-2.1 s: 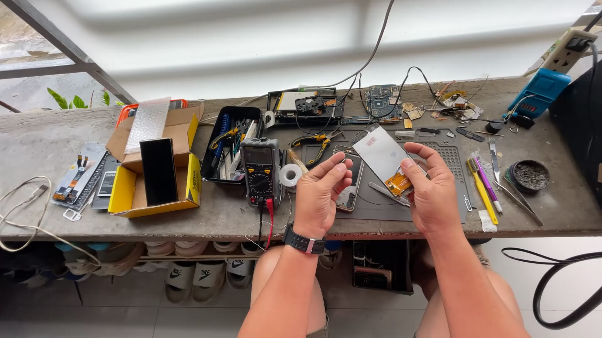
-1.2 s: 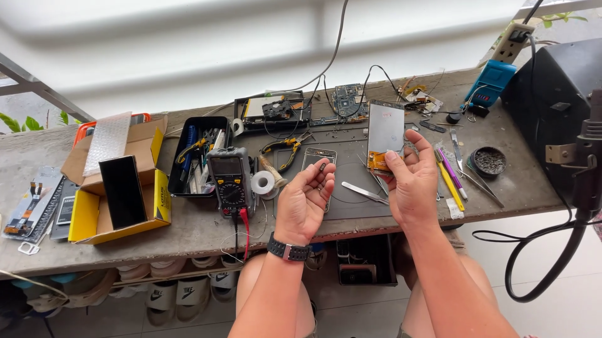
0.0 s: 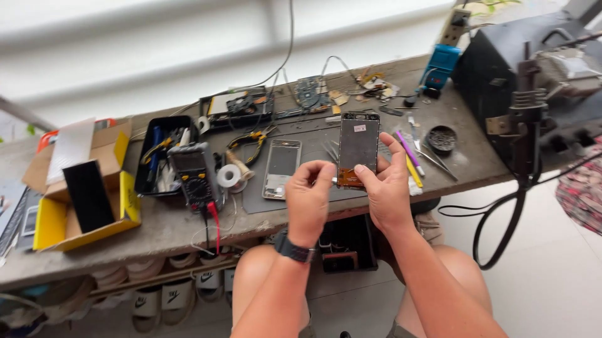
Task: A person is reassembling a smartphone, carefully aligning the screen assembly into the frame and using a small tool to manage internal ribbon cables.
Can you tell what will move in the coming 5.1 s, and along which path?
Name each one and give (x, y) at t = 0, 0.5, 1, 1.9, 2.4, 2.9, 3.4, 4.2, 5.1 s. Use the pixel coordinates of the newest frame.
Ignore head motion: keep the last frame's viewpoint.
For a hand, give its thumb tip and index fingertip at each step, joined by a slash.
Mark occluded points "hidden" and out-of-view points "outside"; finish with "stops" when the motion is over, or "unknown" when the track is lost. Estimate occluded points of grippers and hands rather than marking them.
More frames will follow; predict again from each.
phone screen assembly with orange ribbon cable: (358, 150) (335, 153) (324, 159) (311, 163) (318, 165) (330, 170) (344, 174) (456, 168) (453, 165)
round black tin of screws: (441, 140) (441, 140) (441, 140) (438, 140) (421, 121) stops
steel tweezers: (437, 162) (437, 162) (437, 162) (430, 158) (426, 156) (411, 145) (413, 151) stops
left hand: (331, 165)/(331, 168) (327, 171)/(328, 171) (312, 166)/(314, 162) (307, 164)/(308, 165) (314, 164)/(313, 166) (326, 175)/(328, 172) (338, 173)/(340, 176) (320, 172)/(324, 165) (289, 167)/(283, 155)
right hand: (356, 167)/(380, 137) (335, 166)/(344, 143) (331, 160)/(335, 141) (424, 154)/(452, 131) (442, 160)/(445, 149) (413, 150)/(417, 146) (374, 193)/(373, 169) (474, 192)/(478, 181) (401, 177)/(400, 174)

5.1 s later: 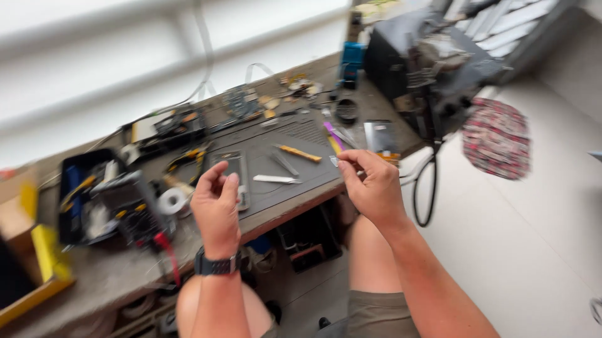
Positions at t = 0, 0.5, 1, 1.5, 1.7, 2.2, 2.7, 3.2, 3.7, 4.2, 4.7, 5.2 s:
silver smartphone frame: (235, 176) (235, 176) (227, 171) (253, 161) (254, 160) (248, 164) (239, 161) (228, 167) (232, 168) (244, 166) stops
white flat tweezers: (276, 178) (259, 177) (277, 158) hidden hidden hidden hidden (275, 142) stops
left hand: (234, 176)/(225, 166) (251, 192)/(217, 170) (250, 195)/(209, 165) (260, 190)/(232, 155) (257, 190)/(235, 155) (246, 190)/(214, 152) (234, 186)/(192, 160) (217, 184)/(187, 161) (207, 181)/(195, 164) (211, 180)/(206, 168) stops
right hand: (339, 162)/(337, 159) (264, 180)/(262, 178) (289, 163)/(282, 162) (280, 147)/(275, 140) (280, 149)/(277, 143) (285, 157)/(279, 153) (280, 159)/(280, 158) (272, 171)/(276, 172) (277, 172)/(280, 173) (285, 158)/(287, 157) (283, 156)/(282, 157) (283, 152)/(280, 149)

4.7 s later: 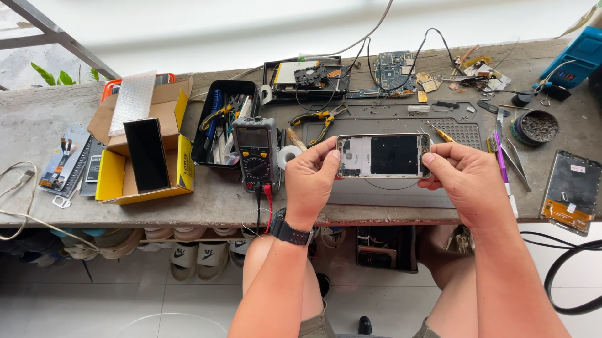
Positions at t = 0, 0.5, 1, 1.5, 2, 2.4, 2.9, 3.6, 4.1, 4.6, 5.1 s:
silver smartphone frame: (383, 156) (385, 154) (385, 152) (382, 153) (379, 152) (371, 144) (360, 156) (373, 165) (378, 163) (380, 152) (374, 163)
left hand: (336, 153)/(336, 139) (336, 153)/(337, 139) (338, 155)/(337, 139) (336, 154)/(337, 140) (332, 152)/(332, 137) (331, 145)/(328, 126) (330, 148)/(339, 135) (347, 152)/(356, 151) (353, 152)/(355, 154) (361, 161)/(374, 154) (348, 154)/(359, 145)
right hand: (425, 156)/(422, 157) (430, 155)/(426, 148) (431, 150)/(426, 146) (427, 151)/(424, 145) (433, 148)/(424, 145) (407, 161)/(410, 147) (397, 169)/(394, 161) (397, 168)/(396, 153) (401, 166)/(402, 149) (371, 176)/(367, 165) (407, 158)/(400, 151)

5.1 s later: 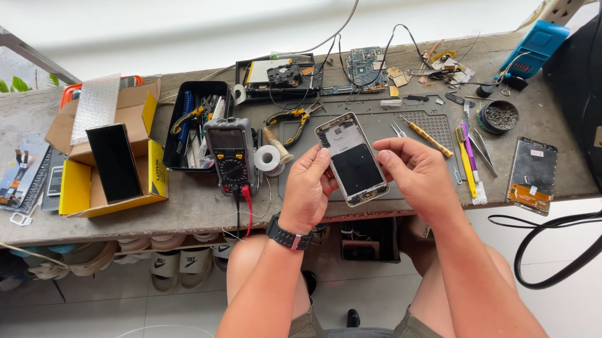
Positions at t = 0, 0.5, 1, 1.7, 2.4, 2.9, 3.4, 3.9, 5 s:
phone screen assembly with orange ribbon cable: (532, 175) (532, 175) (532, 175) (532, 175) (532, 175) (532, 175) (532, 169) (528, 180) outside
silver smartphone frame: (351, 159) (354, 160) (344, 159) (332, 160) (320, 155) (322, 155) (338, 170) (345, 177) (345, 177)
left hand: (325, 151)/(336, 141) (328, 150)/(340, 141) (339, 151)/(345, 138) (309, 141)/(322, 169) (294, 140)/(314, 165) (294, 141)/(319, 163) (325, 150)/(325, 151) (382, 171)/(381, 166) outside
right hand: (382, 152)/(375, 145) (381, 155)/(376, 147) (367, 159)/(363, 152) (356, 166)/(351, 166) (339, 173)/(336, 173) (347, 168)/(343, 170) (539, 202)/(550, 200) (542, 209)/(551, 202) outside

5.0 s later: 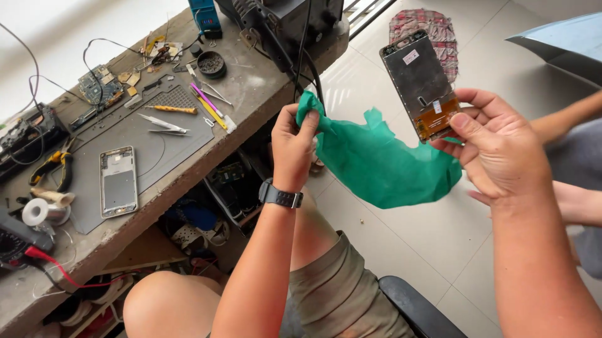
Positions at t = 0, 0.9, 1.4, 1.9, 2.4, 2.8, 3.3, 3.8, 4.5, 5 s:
phone screen assembly with orange ribbon cable: (420, 85) (395, 160) (389, 179) (390, 187) (378, 199) (387, 192) (388, 187) (380, 207) (370, 199) hidden
green plastic bag: (386, 164) (346, 215) (358, 212) (357, 206) (353, 205) (358, 217) (363, 198) (336, 175) (345, 181) (370, 199)
left hand: (314, 113)/(313, 114) (331, 164)/(336, 141) (332, 161)/(343, 121) (340, 161)/(353, 155) (363, 149)/(349, 164) (364, 163)/(365, 162) (348, 187)/(373, 155) (346, 185)/(382, 158) (360, 199)/(402, 175) (350, 195)/(380, 162)
right hand: (456, 118)/(458, 98) (424, 182)/(421, 165) (415, 198)/(412, 182) (418, 204)/(413, 190) (404, 212)/(401, 197) (410, 204)/(408, 189) (408, 200)/(409, 188) (404, 215)/(400, 204) (373, 194)/(374, 189) (408, 213)/(425, 180)

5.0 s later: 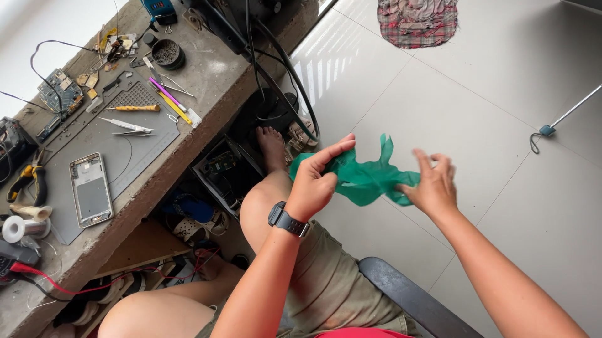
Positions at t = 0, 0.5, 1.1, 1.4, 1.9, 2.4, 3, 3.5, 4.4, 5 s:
green plastic bag: (362, 177) (374, 171) (364, 173) (372, 181) (384, 167) (368, 173) (352, 155) (355, 165) (343, 156) (283, 178)
left hand: (328, 180)/(355, 141) (329, 181)/(318, 171) (302, 140)/(312, 141) (333, 158)/(333, 160) (341, 163)/(339, 158) (338, 161)/(322, 143) (322, 157)/(325, 153) (334, 158)/(324, 152) (338, 165)/(335, 167) (163, 159)/(165, 144)
right hand: (400, 189)/(416, 153) (402, 162)/(403, 155) (404, 183)/(398, 181) (441, 139)/(429, 145) (441, 123)/(430, 136) (409, 147)/(397, 151) (377, 146)/(381, 139) (347, 167)/(347, 165) (352, 166)/(347, 170) (225, 152)/(217, 151)

